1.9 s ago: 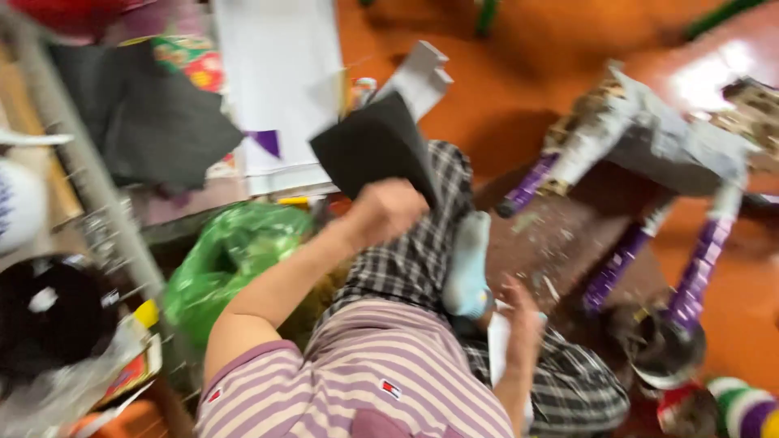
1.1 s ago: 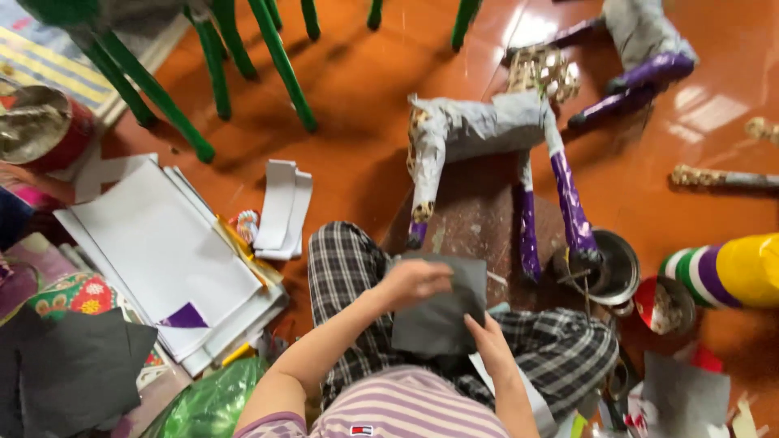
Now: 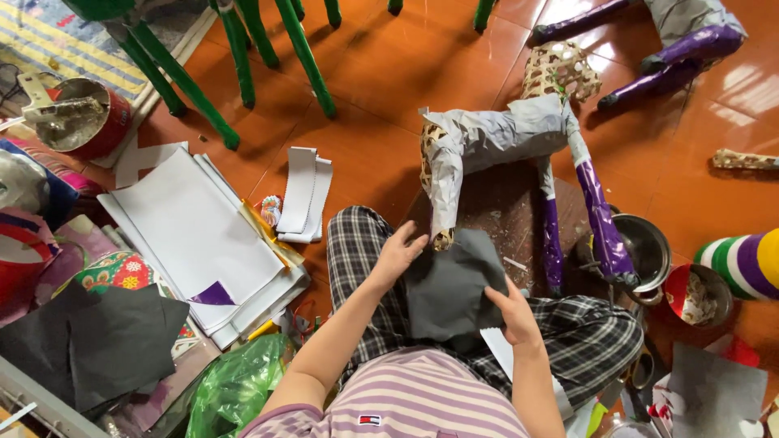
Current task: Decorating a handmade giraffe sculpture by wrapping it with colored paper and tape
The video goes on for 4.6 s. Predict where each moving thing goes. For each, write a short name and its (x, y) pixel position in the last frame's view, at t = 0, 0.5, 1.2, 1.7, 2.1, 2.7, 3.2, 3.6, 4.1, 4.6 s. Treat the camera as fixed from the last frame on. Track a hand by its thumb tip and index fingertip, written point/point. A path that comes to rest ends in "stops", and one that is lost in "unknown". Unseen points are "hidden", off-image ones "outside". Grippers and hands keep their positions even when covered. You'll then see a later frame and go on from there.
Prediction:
black paper square: (454, 290) (447, 283) (429, 261) (430, 233) (429, 235) (446, 239) (451, 239) (438, 232) (434, 233) (442, 234)
left hand: (430, 238)/(417, 226) (407, 259)/(416, 270) (404, 242)/(413, 243) (408, 239)/(425, 234) (437, 251)/(425, 232) (437, 235)/(429, 231) (438, 234)/(429, 230) (438, 232)/(431, 231) (432, 226)/(432, 226) (445, 206)/(432, 209)
right hand: (480, 289)/(484, 267) (473, 285)/(483, 258) (486, 268)/(504, 227) (449, 227)/(452, 227) (449, 224)/(449, 220) (497, 274)/(506, 237) (512, 276)/(512, 246) (448, 223)/(462, 221) (440, 203)/(458, 192) (445, 206)/(458, 188)

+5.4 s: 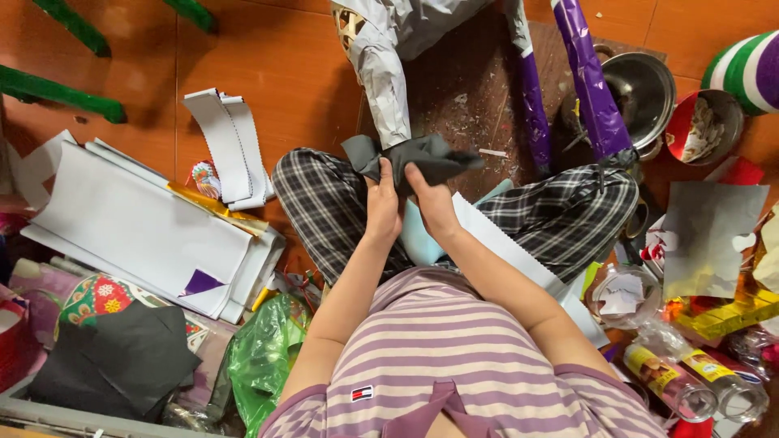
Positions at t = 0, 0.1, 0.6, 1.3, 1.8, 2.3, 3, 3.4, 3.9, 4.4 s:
bamboo giraffe sculpture with grey body and purple legs: (436, 17) (436, 17) (436, 17) (436, 17) (436, 17) (436, 17) (436, 17) outside outside outside
black paper square: (408, 159) (407, 154) (398, 147) (410, 130) (402, 136) (407, 143) (395, 140) (399, 155) (403, 149) (400, 145)
long white paper strip with zigzag edge: (505, 249) (505, 249) (505, 249) (505, 249) (505, 249) (505, 249) (505, 249) (505, 249) (505, 249) (474, 233)
left hand: (386, 153)/(375, 150) (386, 152)/(374, 147) (415, 166)/(386, 148) (416, 112)/(374, 92) (410, 113)/(378, 89) (404, 103)/(385, 70) (405, 122)/(377, 109) (394, 105)/(400, 107) (414, 119)/(404, 119) (407, 117)/(400, 120)
right hand: (396, 168)/(412, 163) (400, 158)/(412, 155) (387, 136)/(414, 109) (401, 122)/(418, 103) (418, 83)/(406, 82) (421, 85)/(404, 78) (403, 92)/(414, 74) (393, 90)/(407, 58) (435, 128)/(442, 107) (460, 205)/(471, 202)

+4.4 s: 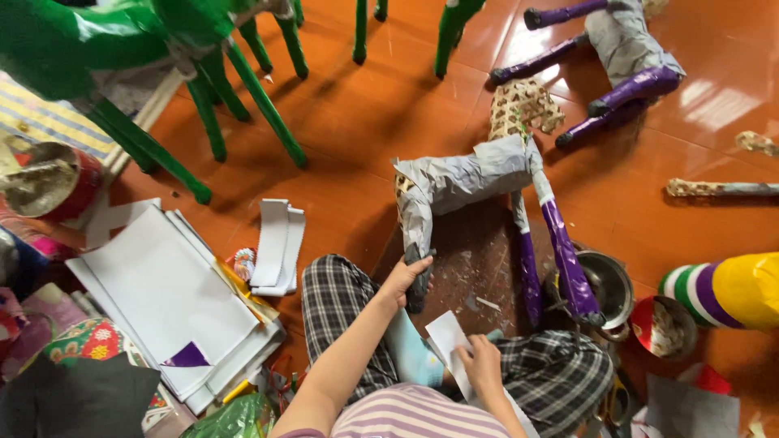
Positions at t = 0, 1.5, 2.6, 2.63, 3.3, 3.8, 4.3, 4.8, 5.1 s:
black paper square: (417, 280) (404, 277) (417, 294) (418, 294) (425, 301) stops
glossy purple strip with white backing: hidden hidden (495, 341) (495, 341) (428, 268) (469, 296) (486, 284) stops
left hand: (431, 257)/(424, 259) (426, 256)/(419, 263) (423, 239)/(418, 248) (423, 238)/(418, 250) (417, 261)/(413, 269) (420, 270)/(418, 268) (400, 276)/(403, 281) (398, 279)/(399, 287) (400, 287)/(397, 289)
right hand: (458, 346)/(468, 346) (547, 268)/(545, 273) (432, 271)/(435, 249) (432, 271)/(433, 249) (434, 288)/(434, 266) (458, 276)/(451, 293) (450, 276)/(457, 289) (456, 273)/(457, 273) (454, 278)/(454, 283)

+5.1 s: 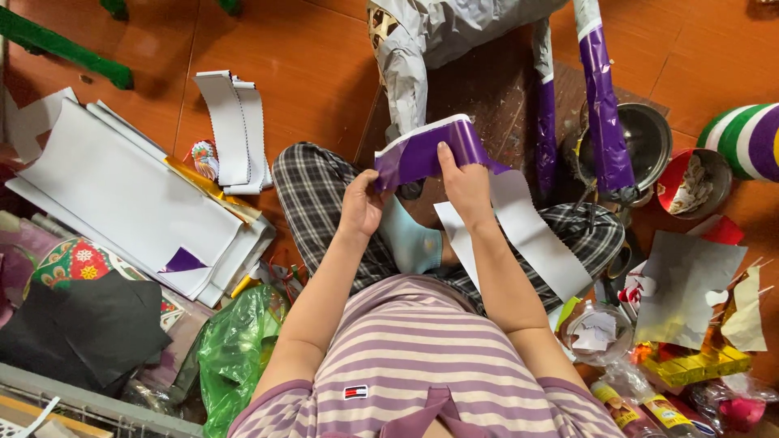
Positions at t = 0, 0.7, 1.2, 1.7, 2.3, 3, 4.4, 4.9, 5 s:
glossy purple strip with white backing: (481, 161) (486, 175) (484, 172) (471, 188) (466, 185) (354, 136) (470, 150) (357, 74) (416, 58)
left hand: (380, 174)/(377, 177) (401, 154)/(402, 145) (433, 162)/(405, 142) (417, 155)/(411, 142) (394, 160)/(379, 134) (358, 132)/(353, 120) (443, 157)/(405, 121) (394, 87)/(352, 58) (441, 106)/(418, 64)
right hand: (443, 160)/(443, 164) (441, 161)/(440, 166) (447, 155)/(442, 166) (417, 144)/(432, 131) (393, 148)/(404, 145) (391, 137)/(406, 137) (395, 119)/(402, 125) (401, 138)/(425, 98) (416, 134)/(432, 109)

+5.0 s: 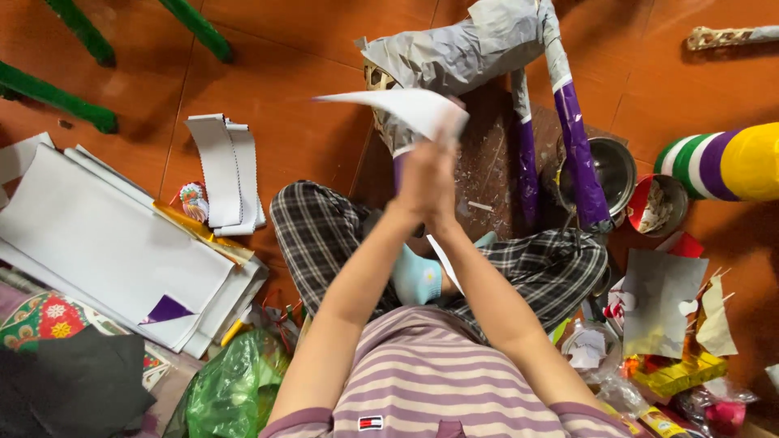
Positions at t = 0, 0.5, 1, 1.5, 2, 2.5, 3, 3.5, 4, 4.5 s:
glossy purple strip with white backing: (414, 109) (419, 147) (448, 164) (393, 168) (442, 116) (444, 135) (406, 159) (407, 160) (407, 183) (411, 171)
left hand: (439, 152)/(419, 117) (429, 170)/(408, 162) (431, 179)/(392, 153) (394, 159)/(347, 136) (446, 149)/(424, 107) (422, 156)/(415, 151) (432, 159)/(393, 135) (423, 161)/(377, 133) (384, 114)/(355, 90) (378, 87)/(349, 72)
right hand: (413, 177)/(428, 153) (454, 158)/(452, 158) (449, 171)/(448, 163) (396, 140)/(394, 150) (417, 146)/(429, 132) (461, 136)/(464, 148) (413, 135)/(420, 122) (390, 107)/(390, 126) (402, 123)/(396, 141) (406, 127)/(399, 155)

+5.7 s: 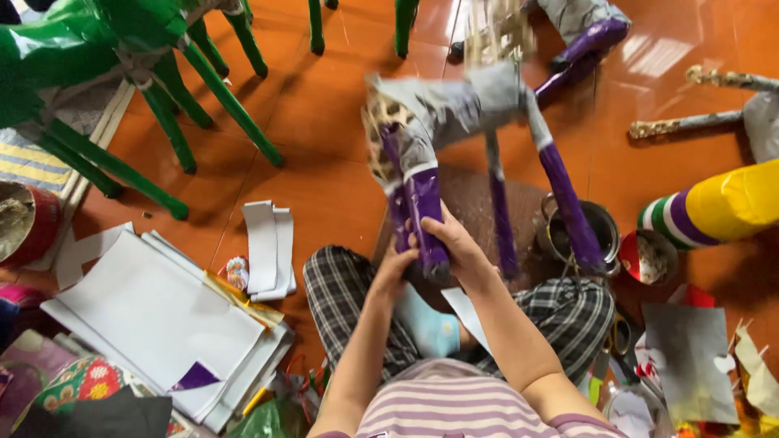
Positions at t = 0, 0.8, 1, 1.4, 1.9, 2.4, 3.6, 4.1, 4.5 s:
bamboo giraffe sculpture with grey body and purple legs: (453, 107) (311, 118) (315, 121) (315, 142) stops
black paper square: (437, 273) (390, 291) (393, 286) (394, 272) stops
glossy purple strip with white backing: (427, 213) (373, 225) (376, 228) (376, 220) stops
long white paper strip with zigzag edge: (469, 319) (469, 319) (469, 319) (504, 355) (510, 379) (496, 359) (487, 352) (492, 346) (469, 323)
left hand: (424, 245)/(412, 223) (327, 263)/(286, 239) (316, 259)/(288, 238) (306, 286)/(316, 277) (482, 355)/(501, 319) (441, 303)/(439, 299) (483, 343)/(480, 341) (482, 340)/(475, 328) (453, 309)/(454, 316)
right hand: (418, 222)/(422, 193) (367, 257)/(375, 219) (389, 255)/(388, 226) (499, 335)/(511, 310) (507, 350)/(509, 330) (557, 370)/(557, 360) (484, 341)/(480, 341) (499, 326)/(502, 341) (506, 309)/(501, 311)

